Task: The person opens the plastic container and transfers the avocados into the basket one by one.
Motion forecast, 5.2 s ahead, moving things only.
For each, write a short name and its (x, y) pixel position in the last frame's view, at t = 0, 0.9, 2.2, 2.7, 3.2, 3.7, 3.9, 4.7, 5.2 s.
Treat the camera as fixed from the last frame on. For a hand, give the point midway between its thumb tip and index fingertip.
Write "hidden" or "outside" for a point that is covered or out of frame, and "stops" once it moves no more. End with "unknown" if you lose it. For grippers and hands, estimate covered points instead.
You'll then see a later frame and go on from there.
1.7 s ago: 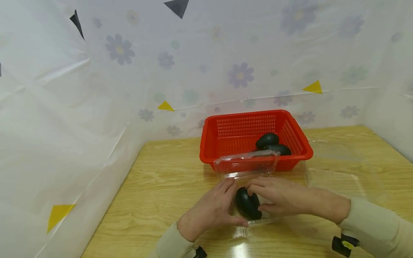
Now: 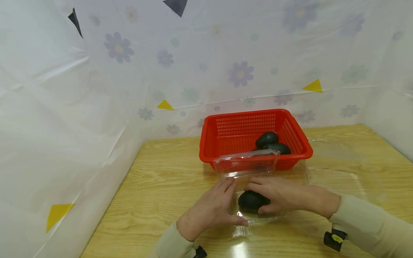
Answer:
dark green avocado: (254, 201) (260, 195) (270, 183) (275, 173) (281, 163) (291, 149) (292, 145) (291, 142) (280, 143)
right hand: (253, 202) (257, 195) (266, 185) (272, 174) (279, 164) (287, 150) (289, 145) (288, 142) (279, 144)

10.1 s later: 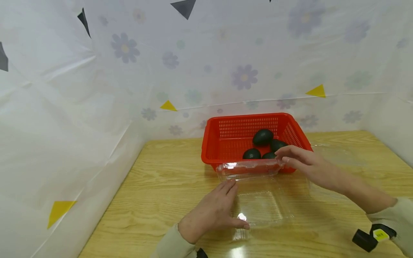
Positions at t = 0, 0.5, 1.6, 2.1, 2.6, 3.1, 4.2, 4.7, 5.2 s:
clear plastic clamshell container: (254, 194) (254, 193) (254, 193) (253, 193) (248, 193) (236, 194) (208, 195) (200, 194) (195, 193)
left hand: (246, 203) (246, 204) (246, 203) (246, 204) (240, 206) (233, 207) (203, 206) (197, 206) (191, 205)
right hand: (281, 159) (280, 170) (268, 197) (266, 201) (263, 202) (250, 202) (219, 200) (212, 199) (207, 199)

